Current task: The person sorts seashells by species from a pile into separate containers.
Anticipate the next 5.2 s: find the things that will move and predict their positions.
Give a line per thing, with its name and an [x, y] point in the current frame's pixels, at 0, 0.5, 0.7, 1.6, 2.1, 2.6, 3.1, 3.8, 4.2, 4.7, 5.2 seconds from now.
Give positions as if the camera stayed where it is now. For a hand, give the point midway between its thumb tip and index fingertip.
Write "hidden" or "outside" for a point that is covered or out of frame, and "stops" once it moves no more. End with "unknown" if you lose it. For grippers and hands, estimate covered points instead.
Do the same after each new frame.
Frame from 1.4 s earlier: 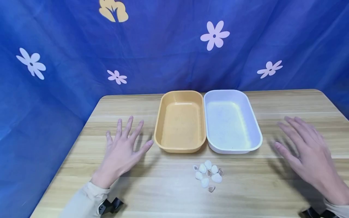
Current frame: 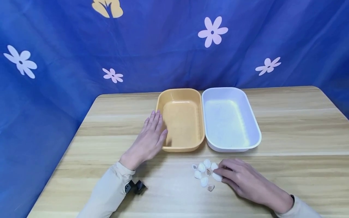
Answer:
white ribbed seashell: [217, 177] [218, 180] [217, 182] [220, 183] [220, 185] [220, 185] [221, 188] [223, 185] [225, 176] [226, 148] [224, 135]
right hand: [207, 178] [210, 184] [209, 184] [210, 185] [210, 186] [210, 188] [213, 191] [216, 188] [216, 178] [219, 151] [216, 137]

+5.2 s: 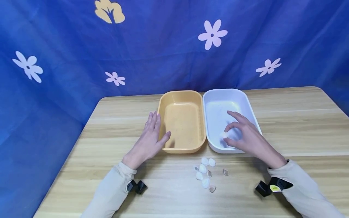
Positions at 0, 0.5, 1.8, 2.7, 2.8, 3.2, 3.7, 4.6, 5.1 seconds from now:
white ribbed seashell: [225, 136] [222, 136] [220, 129] [181, 140] [180, 141] stops
right hand: [217, 137] [214, 139] [213, 131] [173, 142] [172, 143] [172, 141] [195, 145] [197, 185] [197, 188]

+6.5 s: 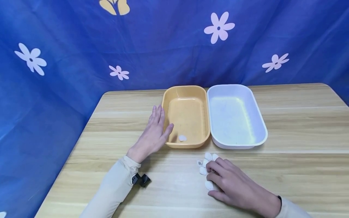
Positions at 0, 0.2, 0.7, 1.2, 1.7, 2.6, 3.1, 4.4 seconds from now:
white ribbed seashell: [209, 185] [209, 187] [210, 188] [208, 188] [203, 172] [191, 133] [187, 131] [179, 127]
right hand: [199, 188] [199, 189] [200, 191] [200, 189] [194, 172] [182, 135] [179, 133] [171, 130]

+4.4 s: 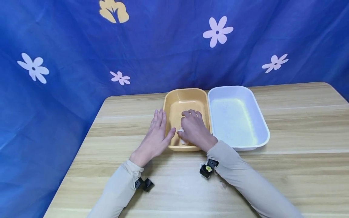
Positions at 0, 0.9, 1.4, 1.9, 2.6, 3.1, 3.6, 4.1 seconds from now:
white ribbed seashell: [205, 174] [205, 174] [205, 174] [205, 174] [205, 175] [204, 178] [203, 180] [204, 182]
right hand: [173, 133] [188, 132] [194, 150] [194, 172] [197, 178] [194, 182] [193, 183] [195, 185]

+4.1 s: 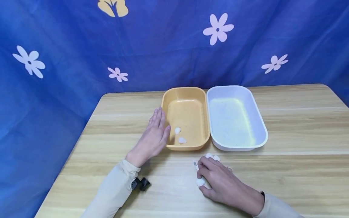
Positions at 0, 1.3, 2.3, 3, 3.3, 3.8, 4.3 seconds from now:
white ribbed seashell: [201, 182] [200, 183] [199, 187] [198, 189] [197, 177] [191, 145] [189, 133]
right hand: [191, 184] [191, 186] [189, 192] [189, 192] [186, 181] [182, 149] [179, 135]

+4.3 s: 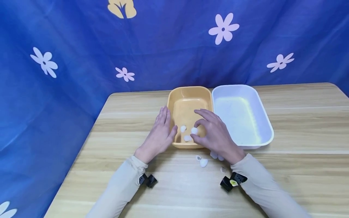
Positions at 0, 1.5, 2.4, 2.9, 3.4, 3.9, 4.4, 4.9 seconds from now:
right hand: [185, 133] [182, 124] [200, 128] [206, 146] [200, 165] [197, 168] stops

